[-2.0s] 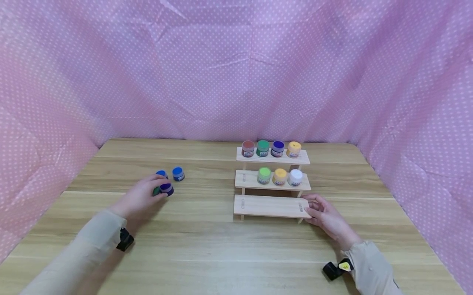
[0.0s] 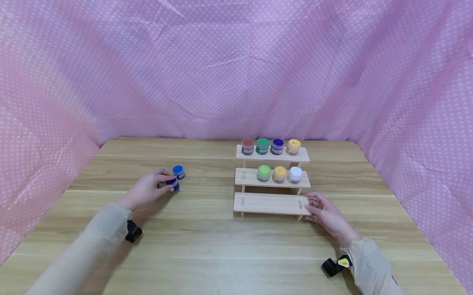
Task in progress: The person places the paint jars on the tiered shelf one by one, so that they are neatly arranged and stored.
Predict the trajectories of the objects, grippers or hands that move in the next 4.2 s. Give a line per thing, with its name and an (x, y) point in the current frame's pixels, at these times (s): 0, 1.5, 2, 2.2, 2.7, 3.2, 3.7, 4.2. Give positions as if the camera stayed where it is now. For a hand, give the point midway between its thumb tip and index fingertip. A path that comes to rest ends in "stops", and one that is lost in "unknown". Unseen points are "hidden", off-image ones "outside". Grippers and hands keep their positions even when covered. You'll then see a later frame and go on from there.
purple paint jar: (173, 185) (206, 179) (222, 176) (229, 174) (243, 175) (245, 173) stops
left hand: (170, 185) (203, 179) (220, 176) (228, 174) (242, 175) stops

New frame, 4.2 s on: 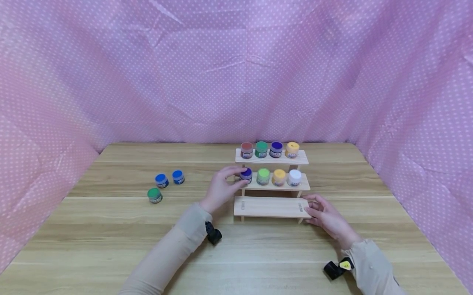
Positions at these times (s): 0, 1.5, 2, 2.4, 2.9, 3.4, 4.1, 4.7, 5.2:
left hand: (245, 177) (243, 175) (239, 174) (232, 171) (214, 169) (190, 171) (176, 176) stops

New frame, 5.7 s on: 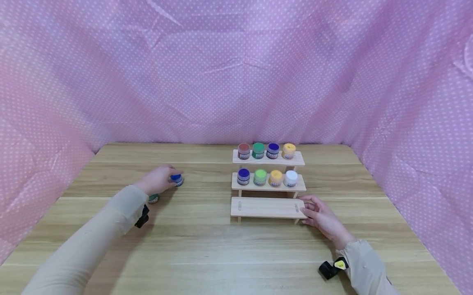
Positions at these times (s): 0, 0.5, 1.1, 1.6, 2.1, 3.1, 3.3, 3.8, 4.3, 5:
blue paint jar: (177, 179) (177, 181) (179, 183) (181, 184) (186, 182) (201, 185) (207, 187) (230, 190) (262, 199) (285, 204)
left hand: (175, 179) (176, 181) (177, 183) (179, 184) (184, 181) (198, 185) (204, 188) (229, 192) (261, 201) (285, 204)

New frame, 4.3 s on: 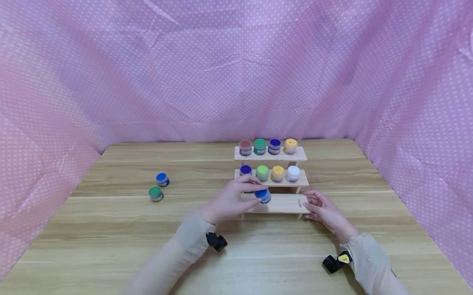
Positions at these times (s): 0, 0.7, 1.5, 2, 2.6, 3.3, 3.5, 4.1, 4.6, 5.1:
blue paint jar: (263, 196) (286, 200) (291, 202) stops
left hand: (263, 198) (287, 201) (293, 203) (295, 203) (296, 203) (296, 202) (295, 202) (296, 203) (295, 202) (288, 197)

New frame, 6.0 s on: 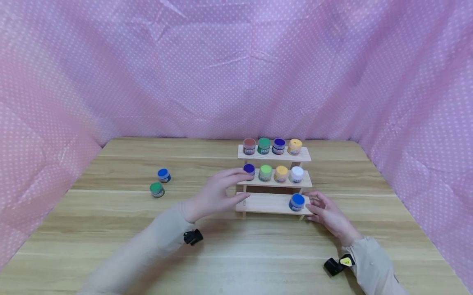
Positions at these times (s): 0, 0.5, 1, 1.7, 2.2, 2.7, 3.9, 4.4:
left hand: (250, 189) (220, 182) (195, 182) (166, 184) (157, 185) (157, 187) (159, 191) (159, 192)

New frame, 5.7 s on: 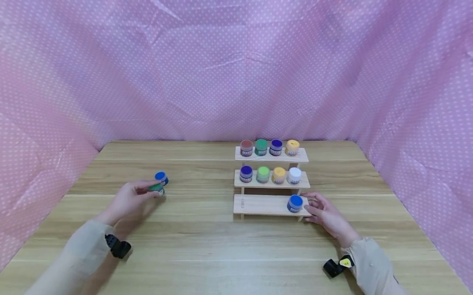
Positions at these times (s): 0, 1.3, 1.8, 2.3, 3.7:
dark green paint jar: (157, 189) (188, 182) (209, 180) (240, 185) (276, 201)
left hand: (157, 188) (187, 181) (208, 178) (242, 185) (281, 202)

